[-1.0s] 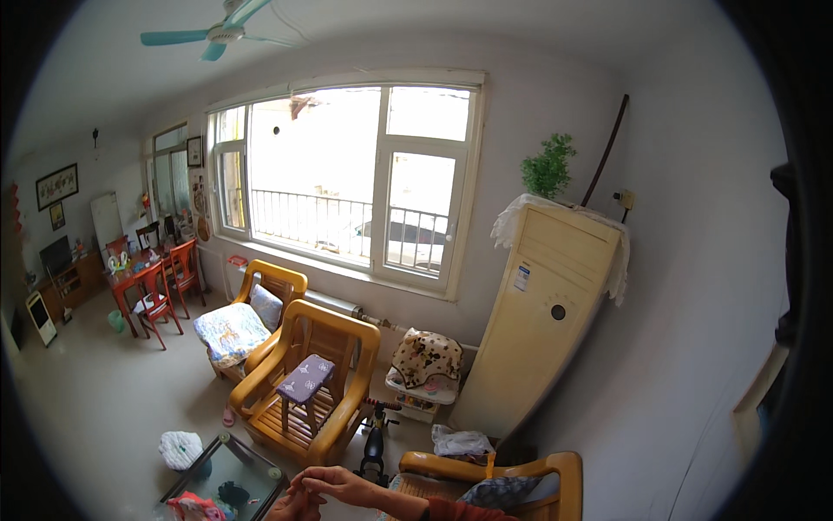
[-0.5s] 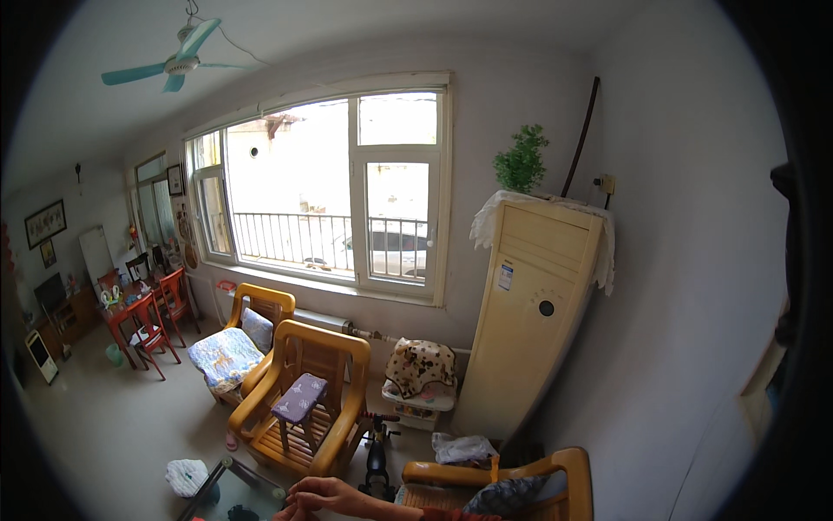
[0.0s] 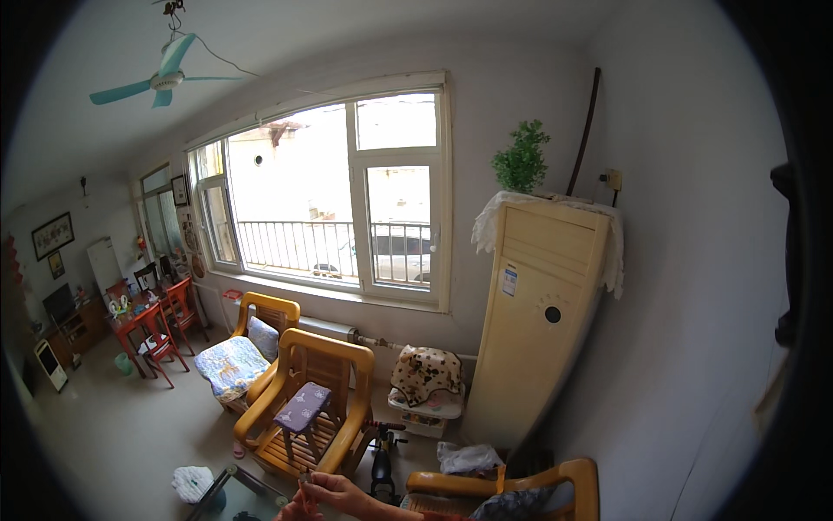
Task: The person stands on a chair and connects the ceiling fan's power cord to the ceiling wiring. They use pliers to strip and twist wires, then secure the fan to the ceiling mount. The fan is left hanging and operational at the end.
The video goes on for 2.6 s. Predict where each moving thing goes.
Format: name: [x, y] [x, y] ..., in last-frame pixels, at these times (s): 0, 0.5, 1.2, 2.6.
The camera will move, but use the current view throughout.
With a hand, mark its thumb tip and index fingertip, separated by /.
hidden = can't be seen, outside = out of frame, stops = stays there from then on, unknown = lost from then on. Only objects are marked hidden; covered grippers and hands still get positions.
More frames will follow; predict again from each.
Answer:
red-handled pliers: [306, 492] [347, 465] [386, 496] [289, 505]
left hand: [289, 508]/[309, 502] [258, 517]/[282, 502] outside unknown
right hand: [303, 489]/[303, 498] [348, 453]/[343, 462] [381, 487]/[380, 495] [281, 493]/[283, 501]

